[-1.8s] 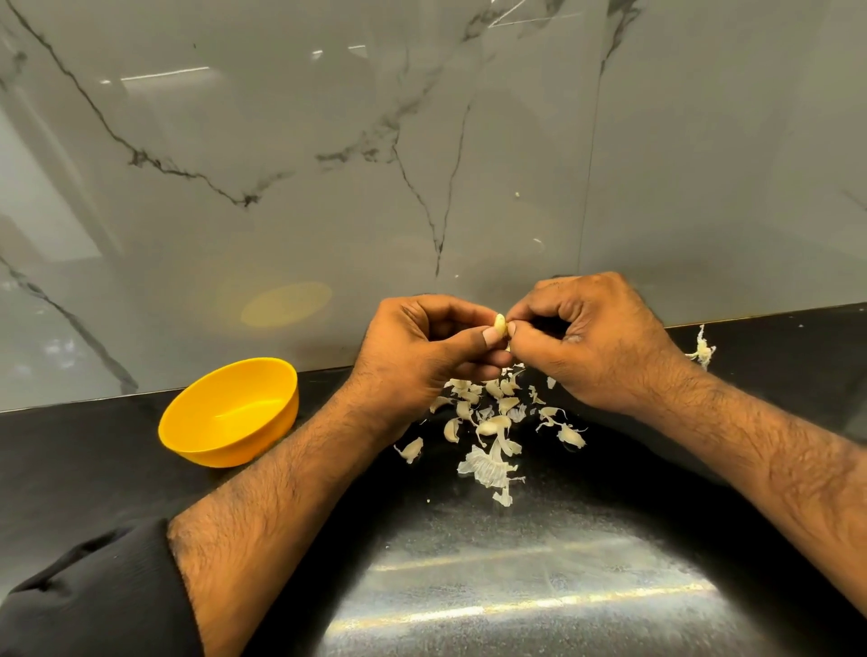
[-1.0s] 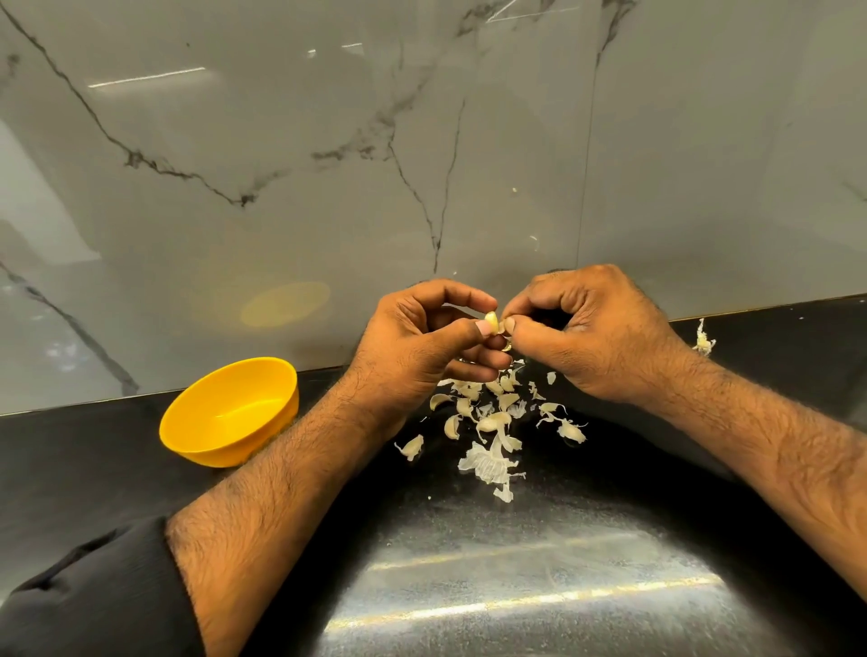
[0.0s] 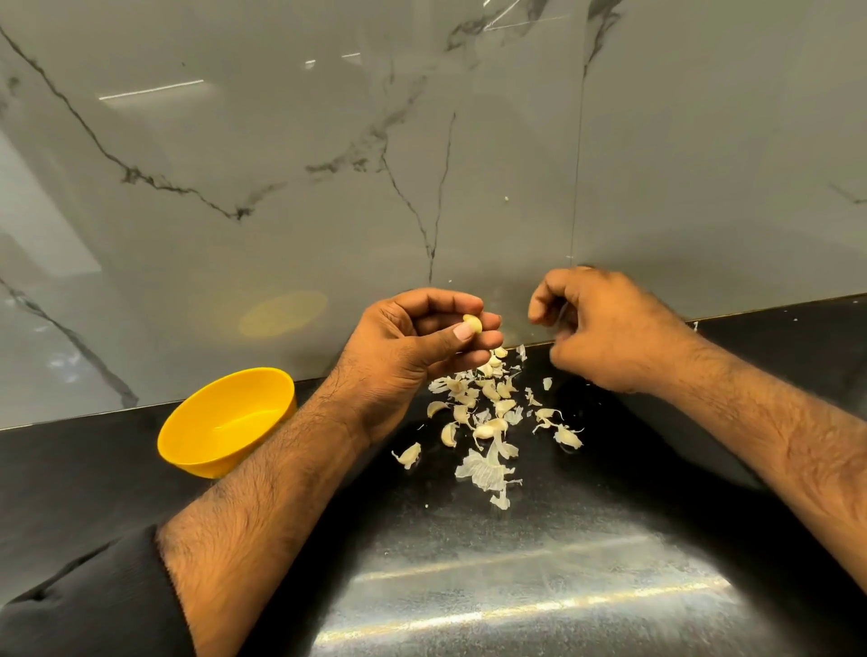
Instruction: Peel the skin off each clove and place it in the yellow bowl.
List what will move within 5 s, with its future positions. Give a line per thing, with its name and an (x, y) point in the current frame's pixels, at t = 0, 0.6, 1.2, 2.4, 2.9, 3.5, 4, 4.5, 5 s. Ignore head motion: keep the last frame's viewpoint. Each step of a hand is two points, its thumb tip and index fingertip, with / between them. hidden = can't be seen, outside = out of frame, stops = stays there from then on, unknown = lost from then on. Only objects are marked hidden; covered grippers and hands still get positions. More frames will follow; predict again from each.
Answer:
small pale garlic clove: (471, 322) (512, 309) hidden hidden hidden hidden hidden hidden hidden
curved unpeeled garlic clove: hidden hidden hidden hidden hidden hidden hidden (470, 339) (389, 437)
left hand: (467, 333)/(475, 311) (473, 325)/(475, 313) (457, 323)/(452, 327) (423, 318)/(417, 330) (147, 363)/(137, 379) (369, 339)/(360, 351) (403, 330)/(403, 324) (417, 331)/(412, 328) (390, 320)/(398, 313)
right hand: (546, 351)/(532, 331) (506, 315)/(489, 306) (509, 343)/(508, 358) (506, 374)/(515, 360) (227, 404)/(223, 388) (453, 355)/(455, 350) (441, 445)/(414, 432) (464, 353)/(446, 332) (405, 459)/(384, 435)

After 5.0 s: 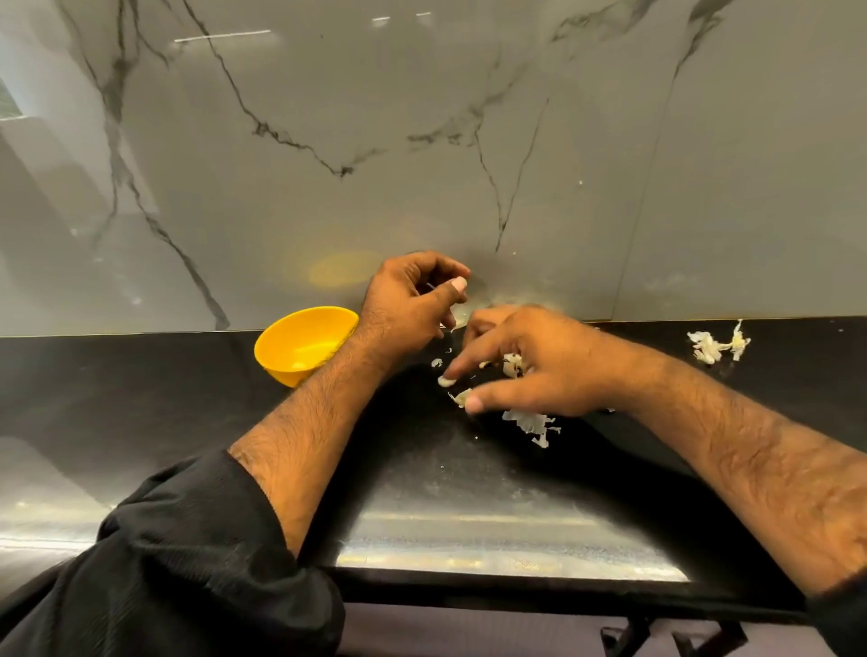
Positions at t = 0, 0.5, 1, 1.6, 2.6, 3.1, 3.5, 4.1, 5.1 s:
garlic clove with papery tip: (462, 398) (535, 329) (562, 314) (575, 327) hidden hidden hidden (547, 287) (545, 289)
left hand: (456, 282)/(464, 276) (463, 281)/(469, 278) (519, 277)/(517, 280) (519, 282)/(513, 287) (521, 287)/(513, 290) (525, 293)/(517, 296) (520, 290)/(515, 291) (534, 289)/(533, 289) (531, 290)/(532, 292)
right hand: (464, 397)/(446, 376) (526, 347)/(523, 331) (567, 320)/(550, 305) (595, 342)/(578, 330) (567, 331)/(570, 332) (572, 332)/(568, 328) (575, 341)/(575, 342) (561, 296)/(555, 284) (552, 293)/(552, 284)

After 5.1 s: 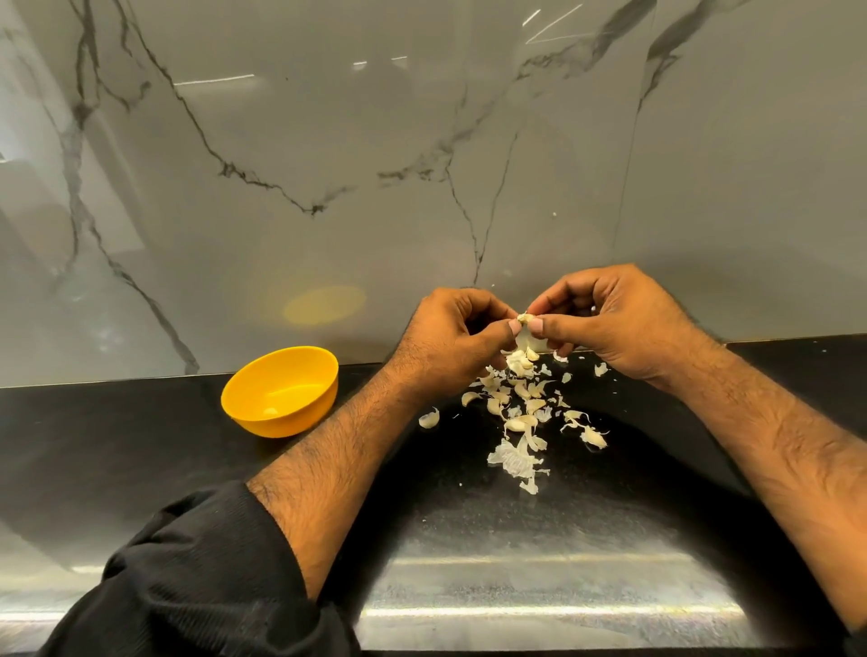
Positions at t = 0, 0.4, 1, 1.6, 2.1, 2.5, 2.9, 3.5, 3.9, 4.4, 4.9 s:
garlic clove with papery tip: (526, 321) (525, 325) (524, 328) (530, 313) (544, 278) (524, 305) (523, 304) (518, 309) (522, 310) (511, 302) (521, 309)
left hand: (511, 323)/(513, 325) (511, 325)/(513, 329) (507, 328)/(511, 337) (512, 321)/(517, 326) (492, 318)/(490, 327) (509, 317)/(487, 329) (516, 319)/(509, 314) (505, 314)/(511, 308) (511, 320)/(517, 308) (504, 316)/(498, 305) (514, 322)/(507, 308)
right hand: (533, 326)/(532, 317) (532, 329)/(536, 321) (532, 329)/(532, 322) (535, 322)/(527, 304) (545, 292)/(543, 275) (538, 312)/(532, 294) (538, 314)/(537, 295) (530, 312)/(527, 314) (533, 310)/(531, 319) (530, 317)/(526, 316) (534, 310)/(523, 315)

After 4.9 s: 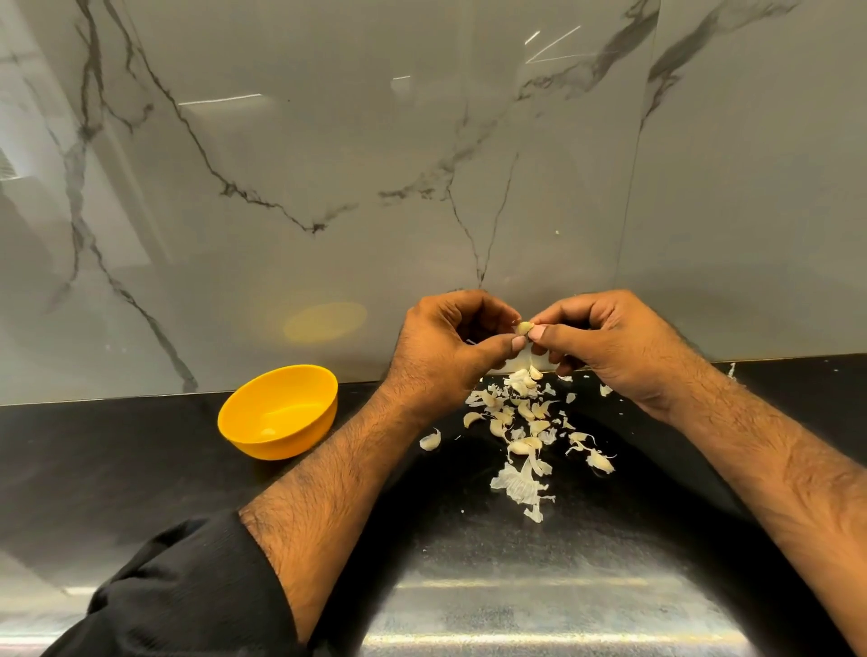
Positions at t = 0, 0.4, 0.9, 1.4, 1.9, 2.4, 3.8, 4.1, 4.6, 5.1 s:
left hand: (516, 341)/(510, 326) (510, 343)/(514, 326) (511, 342)/(511, 325) (523, 348)/(525, 325) (508, 335)/(510, 326) (520, 341)/(510, 328) (514, 341)/(510, 323) (512, 335)/(506, 321) (510, 331)/(497, 312) (504, 334)/(487, 313)

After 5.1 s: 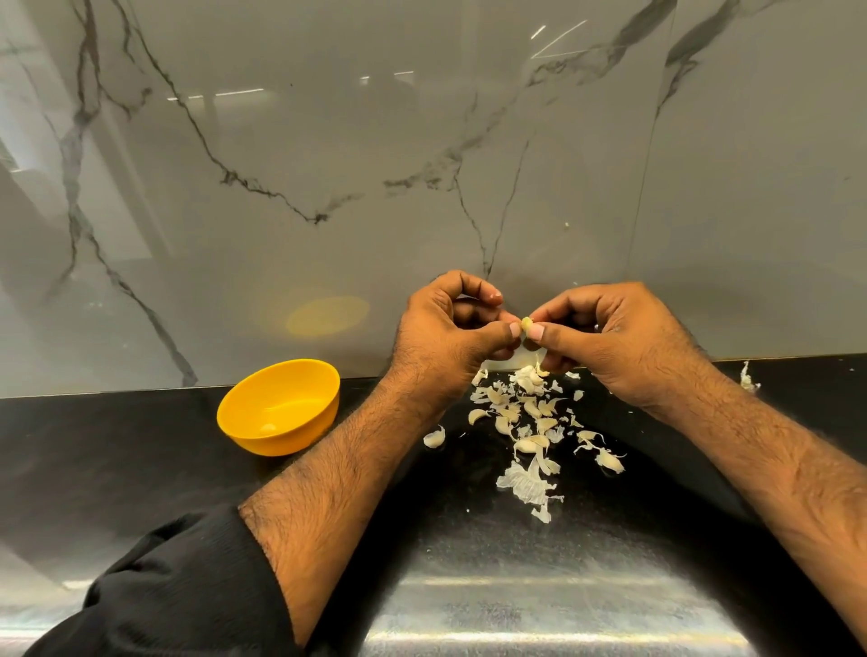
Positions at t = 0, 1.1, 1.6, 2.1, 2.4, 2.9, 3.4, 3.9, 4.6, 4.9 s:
left hand: (511, 329)/(494, 308) (504, 337)/(485, 309) (506, 337)/(479, 304) (504, 334)/(481, 302) (521, 320)/(525, 313) (519, 326)/(521, 320) (521, 331)/(528, 325) (512, 326)/(522, 318) stops

